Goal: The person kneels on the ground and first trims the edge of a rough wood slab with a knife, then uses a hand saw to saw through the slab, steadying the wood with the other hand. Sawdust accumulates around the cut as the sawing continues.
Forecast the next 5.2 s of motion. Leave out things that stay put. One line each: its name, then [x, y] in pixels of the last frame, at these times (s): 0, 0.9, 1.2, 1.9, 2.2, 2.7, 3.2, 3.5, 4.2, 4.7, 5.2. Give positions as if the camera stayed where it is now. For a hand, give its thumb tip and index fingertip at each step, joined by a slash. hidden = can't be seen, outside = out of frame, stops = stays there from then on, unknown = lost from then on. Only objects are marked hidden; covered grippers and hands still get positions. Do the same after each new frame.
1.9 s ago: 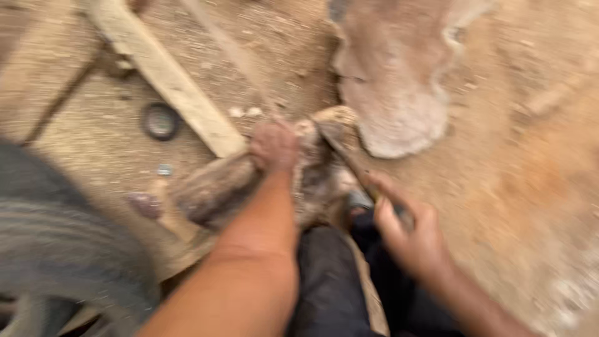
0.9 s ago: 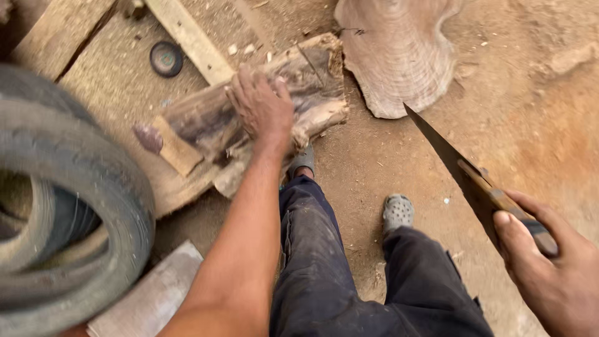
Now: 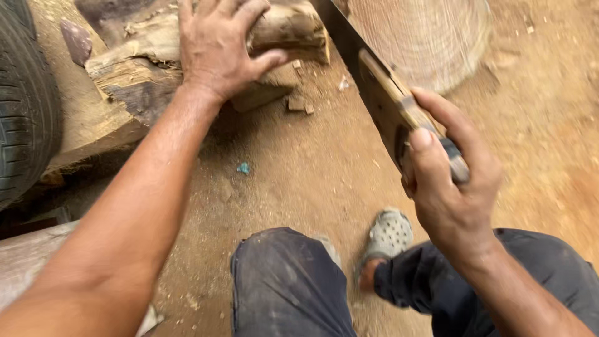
hand saw with wooden handle: [384, 94] [354, 75] [338, 29] [361, 73] [326, 5] [355, 51] [367, 76] [337, 7] outside outside outside
rough weathered wood slab: [192, 47] [199, 32] [197, 34] [198, 32] [200, 35] [199, 32] [201, 36] [200, 36] [200, 39] [201, 42] [193, 40]
left hand: [281, 54]/[260, 2] [291, 47]/outside [292, 46]/outside [294, 49]/outside [294, 46]/outside [295, 43]/outside [295, 43]/outside [297, 43]/outside [306, 68]/[273, 65] [267, 45]/[295, 55] [266, 74]/[228, 41]
right hand: [417, 136]/[418, 96] [380, 118]/[380, 82] [374, 56]/[367, 25] [394, 109]/[389, 77] [365, 23]/outside [398, 68]/[386, 41] [399, 90]/[390, 59] [383, 37]/[370, 12] outside outside outside

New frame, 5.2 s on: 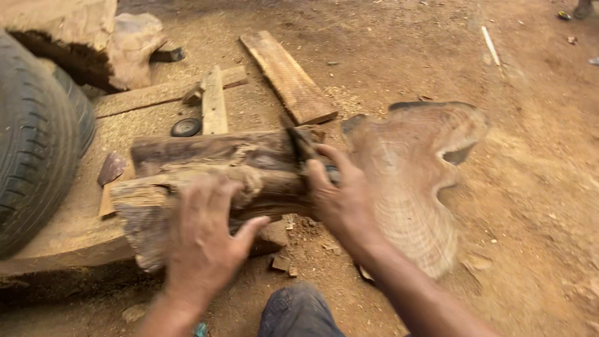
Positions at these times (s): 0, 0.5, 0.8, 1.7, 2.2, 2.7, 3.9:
hand saw with wooden handle: [306, 152] [310, 153] [310, 151] [304, 147] [303, 148] [336, 213] [312, 157]
rough weathered wood slab: [215, 185] [214, 187] [218, 184] [224, 180] stops
left hand: [264, 222]/[242, 192] [267, 212]/[257, 167] [279, 199]/[260, 161] [288, 203]/[277, 159] [287, 202]/[276, 161] [289, 204]/[278, 167] [290, 201]/[276, 167]
right hand: [312, 161]/[316, 145] [306, 171]/[318, 148] [319, 167]/[320, 150] [314, 154]/[320, 139] [316, 154]/[320, 137] [360, 246]/[361, 215] [335, 182]/[332, 162]

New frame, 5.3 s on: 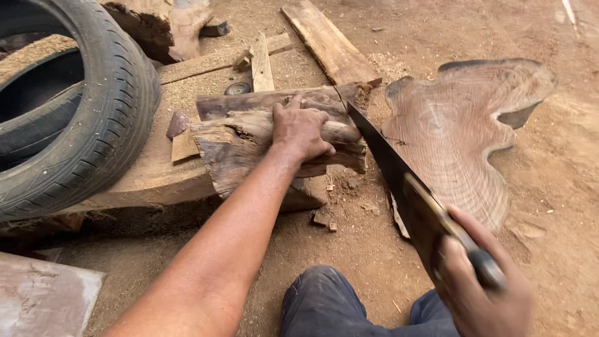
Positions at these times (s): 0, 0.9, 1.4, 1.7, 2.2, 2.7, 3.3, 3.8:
hand saw with wooden handle: [410, 198] [390, 154] [390, 156] [367, 117] [375, 135] [382, 150] [361, 109] [367, 117]
right hand: [434, 221]/[435, 192] [413, 185]/[415, 164] [414, 184]/[414, 162] [388, 128]/[389, 112] [397, 152]/[399, 133] [411, 177]/[408, 159] [385, 124]/[374, 112] [389, 117]/[381, 108]

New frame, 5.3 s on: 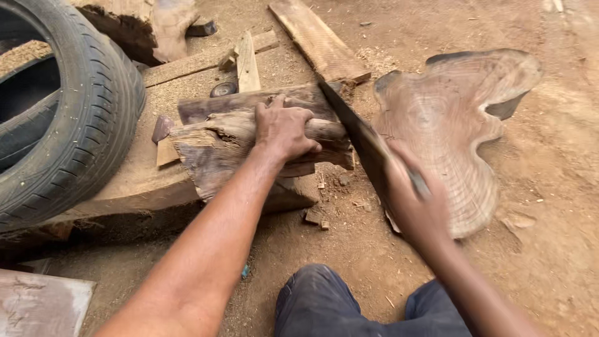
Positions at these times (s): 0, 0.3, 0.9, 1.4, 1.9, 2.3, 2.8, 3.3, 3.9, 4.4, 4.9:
hand saw with wooden handle: [369, 147] [399, 197] [405, 211] [408, 207] [344, 99] [386, 165] [379, 152] [368, 142] [403, 188] [364, 133] [360, 132]
rough weathered wood slab: [258, 134] [255, 135] [258, 133] [259, 131] [256, 131] [257, 132] [256, 132] [255, 131] [252, 132] [249, 145] [255, 149]
left hand: [321, 153]/[308, 125] [321, 151]/[308, 118] [320, 150]/[308, 126] [319, 149]/[310, 122] [324, 153]/[303, 103] [326, 158]/[309, 101] [326, 157]/[313, 110] [328, 156]/[316, 113] [326, 157]/[317, 113] [324, 150]/[311, 126] [320, 154]/[310, 120]
right hand: [392, 163]/[389, 142] [431, 224]/[422, 198] [446, 250]/[434, 218] [423, 227]/[418, 197] [360, 117]/[363, 104] [418, 190]/[407, 165] [413, 188]/[406, 166] [400, 180]/[394, 156] [437, 216]/[426, 187] [404, 160]/[398, 141] [394, 159]/[390, 139]

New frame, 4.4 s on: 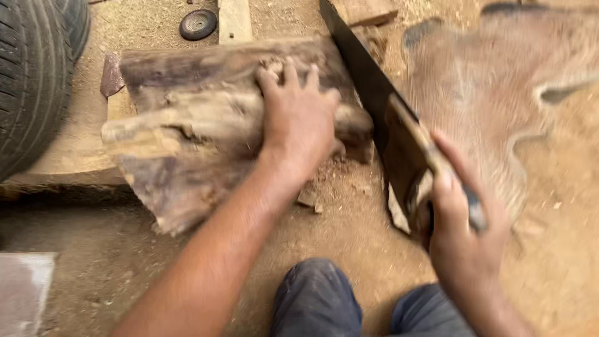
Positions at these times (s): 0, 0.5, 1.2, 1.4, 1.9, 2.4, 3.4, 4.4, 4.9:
hand saw with wooden handle: [395, 131] [390, 129] [389, 106] [432, 213] [407, 140] [388, 80] [393, 93] [388, 97] [402, 119]
rough weathered wood slab: [234, 122] [242, 128] [245, 106] [246, 105] [241, 104] [244, 99] [245, 108] stops
left hand: [334, 138]/[321, 101] [328, 142]/[320, 92] [332, 147]/[316, 56] [334, 147]/[311, 48] [338, 142]/[313, 40] [330, 132]/[318, 71] [334, 154]/[325, 78] stops
right hand: [446, 184]/[441, 150] [432, 181]/[430, 146] [413, 135]/[410, 105] [467, 271]/[461, 220] [447, 192]/[441, 158] [421, 107]/[409, 79] [422, 137]/[413, 103] [424, 151]/[417, 116] [428, 167]/[421, 131]

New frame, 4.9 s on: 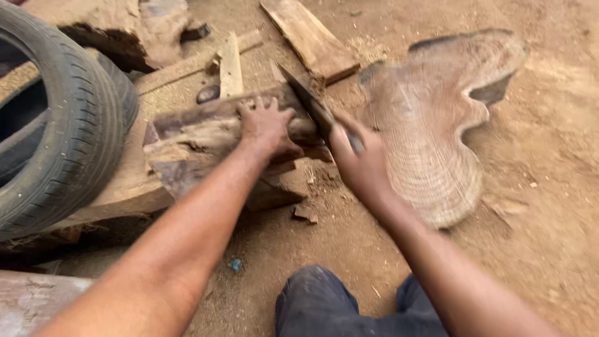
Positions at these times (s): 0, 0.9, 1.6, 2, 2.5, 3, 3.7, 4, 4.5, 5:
hand saw with wooden handle: [318, 111] [351, 174] [305, 92] [335, 143] [318, 112] [334, 141] [309, 99] [347, 162] [353, 176] [356, 172]
left hand: [302, 158]/[291, 111] [303, 158]/[291, 112] [305, 158]/[292, 112] [305, 152]/[289, 116] [273, 108]/[267, 112] [274, 108]/[269, 114] stops
right hand: [340, 137]/[339, 120] [373, 193]/[369, 168] [335, 114]/[330, 99] [367, 173]/[364, 148] [341, 137]/[339, 116] [361, 161]/[355, 137] [334, 131]/[334, 112] [372, 184]/[368, 159] [379, 198]/[375, 172] [382, 198]/[378, 172]

